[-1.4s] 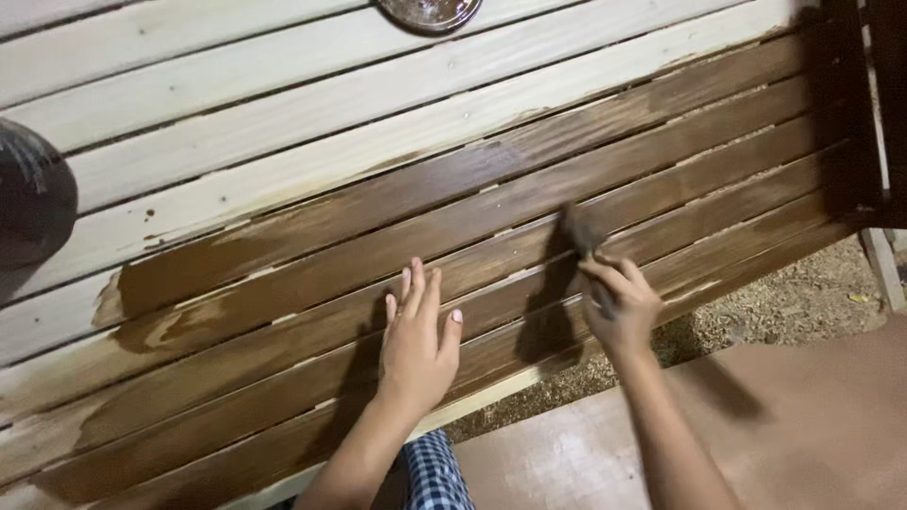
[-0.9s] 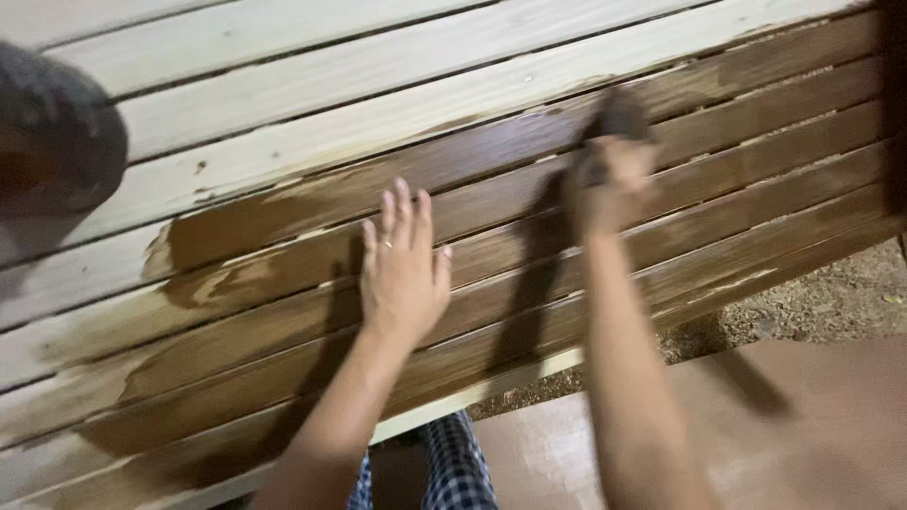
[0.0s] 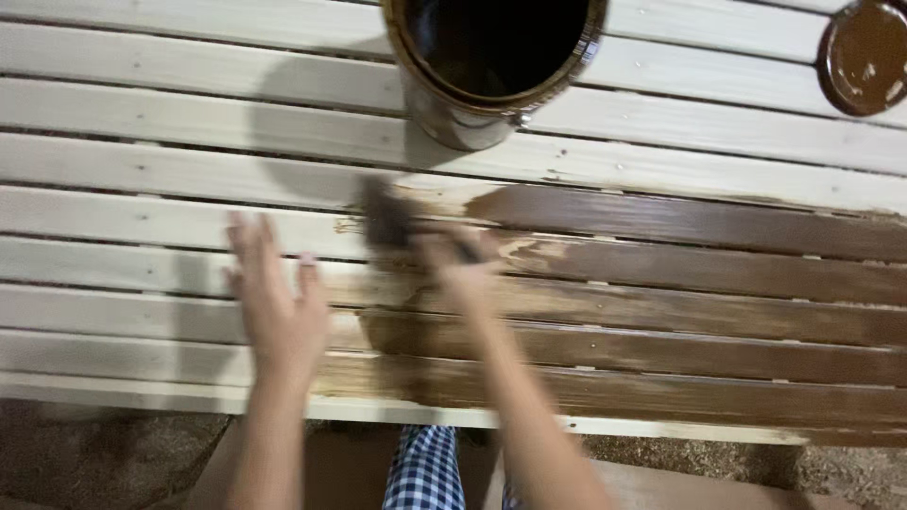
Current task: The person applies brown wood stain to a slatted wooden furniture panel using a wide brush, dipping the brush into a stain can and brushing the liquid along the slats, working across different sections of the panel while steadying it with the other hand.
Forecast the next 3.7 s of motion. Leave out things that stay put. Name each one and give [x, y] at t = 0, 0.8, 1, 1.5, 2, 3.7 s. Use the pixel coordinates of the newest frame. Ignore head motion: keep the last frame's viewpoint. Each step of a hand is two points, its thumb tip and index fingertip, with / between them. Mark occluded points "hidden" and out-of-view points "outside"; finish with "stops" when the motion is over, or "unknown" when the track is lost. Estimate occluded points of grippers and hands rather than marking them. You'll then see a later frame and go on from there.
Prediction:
wide dark stain brush: [404, 227] [528, 204] [660, 223] [536, 199] [452, 196] [513, 252]
left hand: [308, 257]/[257, 212] [350, 241]/[311, 202] [367, 250]/[332, 212] [358, 252]/[319, 211] [340, 257]/[299, 220] [329, 261]/[293, 226]
right hand: [434, 235]/[445, 224] [564, 197]/[570, 197] [691, 226]/[694, 219] [565, 203]/[607, 203] [467, 224]/[450, 216] [511, 277]/[512, 272]

